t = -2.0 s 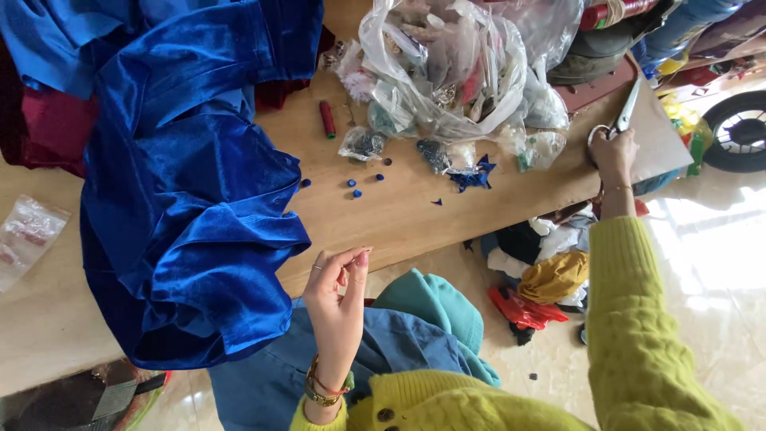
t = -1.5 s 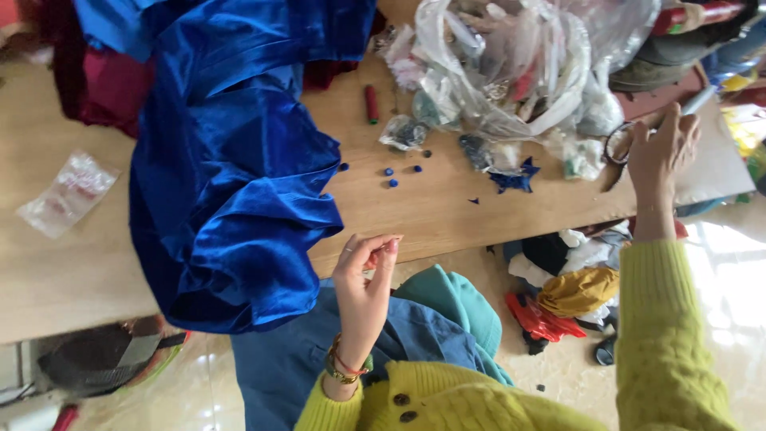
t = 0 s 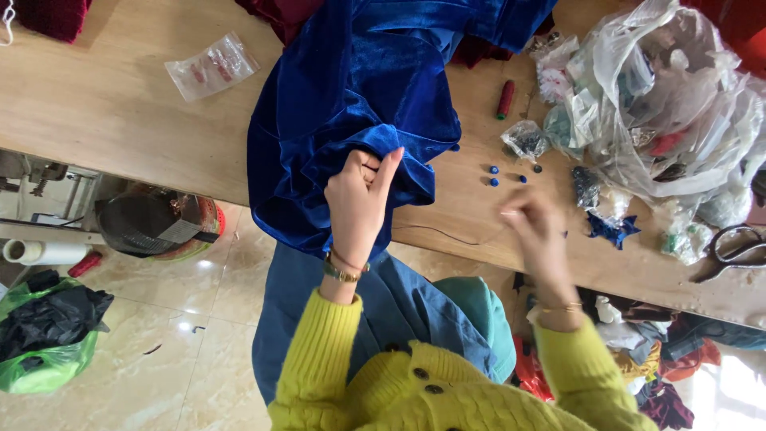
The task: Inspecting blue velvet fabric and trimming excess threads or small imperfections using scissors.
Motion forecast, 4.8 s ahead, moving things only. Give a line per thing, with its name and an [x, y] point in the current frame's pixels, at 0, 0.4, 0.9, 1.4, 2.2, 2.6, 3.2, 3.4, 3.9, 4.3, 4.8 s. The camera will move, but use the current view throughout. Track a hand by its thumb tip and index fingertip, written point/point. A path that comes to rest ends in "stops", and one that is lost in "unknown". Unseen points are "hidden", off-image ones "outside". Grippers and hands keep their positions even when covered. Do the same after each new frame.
blue velvet garment: [353, 114] [349, 119] [351, 126] [346, 125] stops
sewing needle with thread: [500, 215] [425, 191] [423, 203] [450, 200] [405, 209] [404, 209] [399, 213] [400, 213] [404, 215] [415, 187] [462, 105]
left hand: [398, 154]/[381, 176] [367, 179]/[378, 194] [372, 205]/[361, 196] [369, 210]/[369, 212] [374, 208]/[372, 206] [374, 209]/[373, 209] [383, 214]/[383, 216] [384, 212]/[385, 221] [365, 214]/[364, 199] [385, 207]/[374, 176] [330, 176]/[330, 170]
right hand: [498, 207]/[505, 204] [420, 192]/[429, 186] [430, 204]/[428, 200] [455, 213]/[450, 196] [423, 211]/[412, 205] [423, 211]/[410, 206] [405, 217]/[406, 202] [401, 216]/[406, 202] [400, 225]/[409, 196] [428, 193]/[423, 206] [463, 104]/[453, 109]

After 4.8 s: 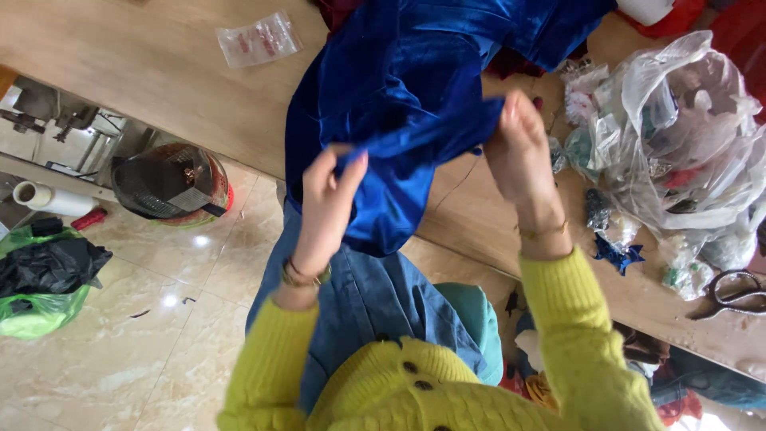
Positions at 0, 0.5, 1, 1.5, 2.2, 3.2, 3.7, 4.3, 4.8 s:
blue velvet garment: [389, 108] [412, 28] [394, 94] [393, 100] [390, 104] [391, 112] stops
sewing needle with thread: [504, 105] [480, 133] [464, 151] [462, 160] [526, 178] [568, 233] [521, 189] [519, 185] [511, 186]
left hand: [366, 154]/[366, 149] outside [362, 124]/[355, 90] [450, 162]/[445, 157] [440, 178]/[437, 171] [457, 172]/[449, 173] [447, 178]/[438, 178] stops
right hand: [506, 104]/[495, 108] outside [469, 158]/[462, 162] [463, 165]/[471, 149] [556, 170]/[544, 167] [573, 239]/[575, 228] [521, 201]/[522, 176] [520, 197]/[517, 173] [515, 192]/[515, 171]

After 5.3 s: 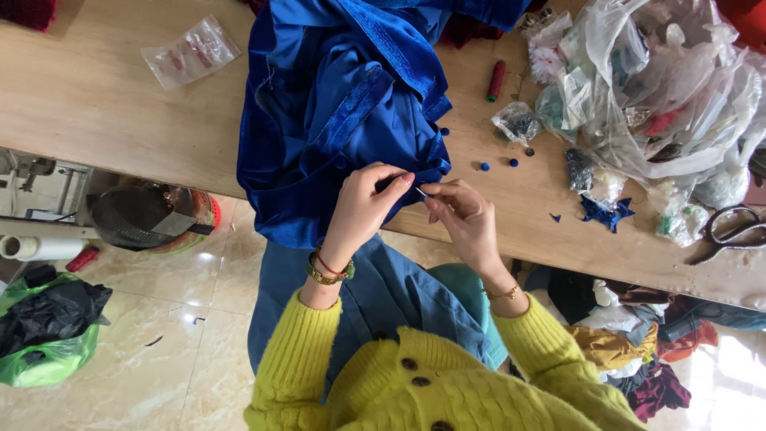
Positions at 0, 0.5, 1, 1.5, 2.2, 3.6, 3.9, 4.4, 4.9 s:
sewing needle with thread: [423, 193] [423, 185] [422, 186] [424, 192] [415, 177] [604, 137] [428, 197] [441, 195] [437, 188]
left hand: [412, 173]/[413, 176] [409, 175]/[411, 179] [410, 174]/[413, 177] [415, 188]/[416, 182] [414, 191]/[417, 188] [417, 191]/[415, 190] [423, 191]/[419, 189] stops
right hand: [428, 201]/[425, 187] [428, 193]/[425, 181] [427, 194]/[425, 181] [428, 199]/[445, 169] [437, 189]/[436, 172] [636, 123]/[634, 124] [431, 204]/[439, 188] [443, 198]/[441, 193] [444, 188]/[436, 188]

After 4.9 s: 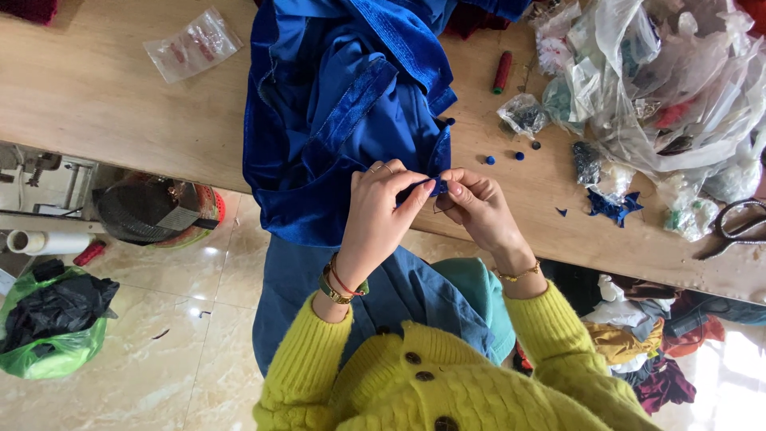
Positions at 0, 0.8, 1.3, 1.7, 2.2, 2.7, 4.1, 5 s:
blue velvet garment: [348, 108] [349, 114] [346, 128] [343, 130] [343, 128] stops
sewing needle with thread: [443, 183] [443, 194] [451, 202] [468, 168] [427, 199] [423, 199] [493, 164] [459, 198]
small blue covered button: [439, 187] [435, 203] [432, 218] hidden hidden hidden [424, 202] [426, 205]
left hand: [433, 184]/[430, 183] [427, 201]/[429, 195] [425, 215]/[427, 213] [415, 203]/[412, 206] [405, 207]/[405, 205] [403, 207]/[408, 202] [414, 208]/[414, 197] [418, 207]/[420, 201]
right hand: [450, 184]/[442, 184] [447, 196]/[445, 188] [447, 189]/[449, 187] [468, 179]/[465, 167] [432, 189]/[433, 184] [428, 194]/[429, 191] [528, 150]/[519, 158] [473, 191]/[470, 187]

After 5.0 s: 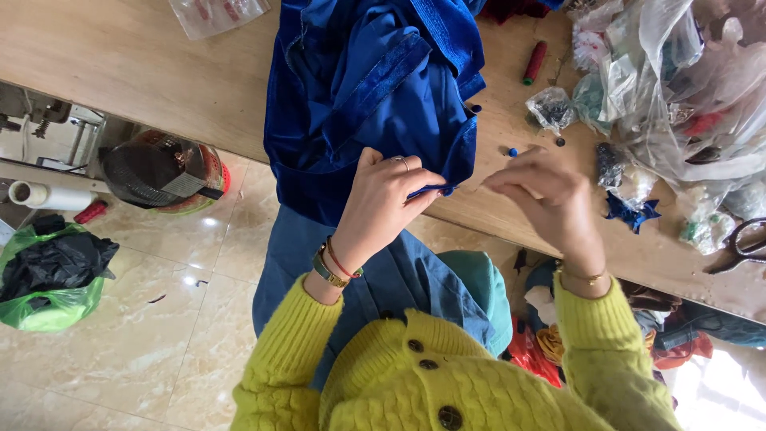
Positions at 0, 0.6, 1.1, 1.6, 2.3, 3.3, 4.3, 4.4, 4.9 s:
sewing needle with thread: [481, 187] [465, 191] [468, 189] [465, 191] [455, 184] [519, 212] [433, 172] [433, 166] [444, 152]
small blue covered button: [448, 190] [452, 197] [454, 197] [454, 199] hidden [425, 138] hidden hidden [451, 168]
left hand: [439, 191]/[441, 185] [448, 196]/[446, 191] [453, 200]/[447, 193] [455, 200]/[446, 199] [455, 189]/[448, 178] [421, 143]/[415, 145] [433, 155]/[431, 149] [434, 156]/[433, 151] [441, 167]/[440, 160]
right hand: [497, 180]/[494, 176] [480, 184]/[474, 182] [482, 183]/[478, 182] [481, 183]/[476, 183] [464, 187]/[452, 175] [531, 225]/[538, 186] [436, 184]/[465, 154] [432, 191]/[466, 143] [442, 184]/[480, 144]

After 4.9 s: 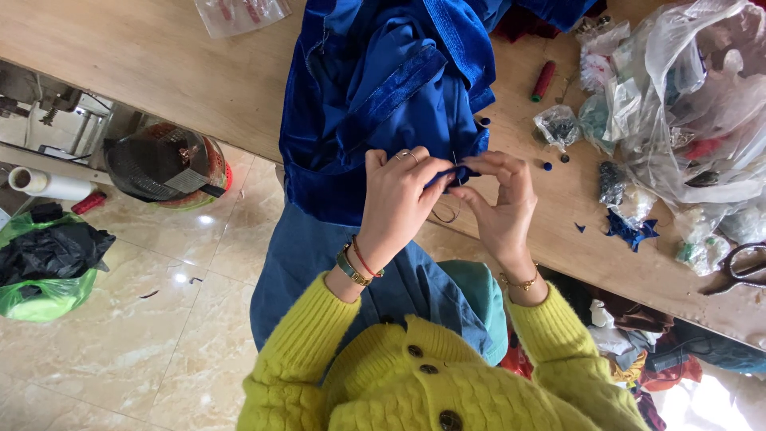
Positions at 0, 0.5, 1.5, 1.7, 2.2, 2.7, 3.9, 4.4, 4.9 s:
sewing needle with thread: [455, 160] [467, 176] [709, 125] [723, 130] [510, 183] [448, 183] [452, 189] [455, 187] [457, 183]
small blue covered button: [462, 176] [465, 188] hidden hidden hidden [440, 181] [446, 186] [450, 187] [452, 181]
left hand: [453, 175]/[451, 168] [459, 189]/[459, 182] [434, 178]/[436, 177] [420, 172]/[430, 155] [420, 172]/[419, 156] [435, 176]/[429, 155] [441, 180]/[435, 164] [444, 184]/[436, 169] [450, 188]/[445, 175]
right hand: [451, 191]/[490, 154] [473, 166]/[467, 170] [714, 128]/[723, 122] [734, 139]/[751, 129] [525, 172]/[523, 180] [451, 190]/[450, 182] [457, 190]/[455, 179] [455, 189]/[462, 180] [465, 185]/[468, 175]

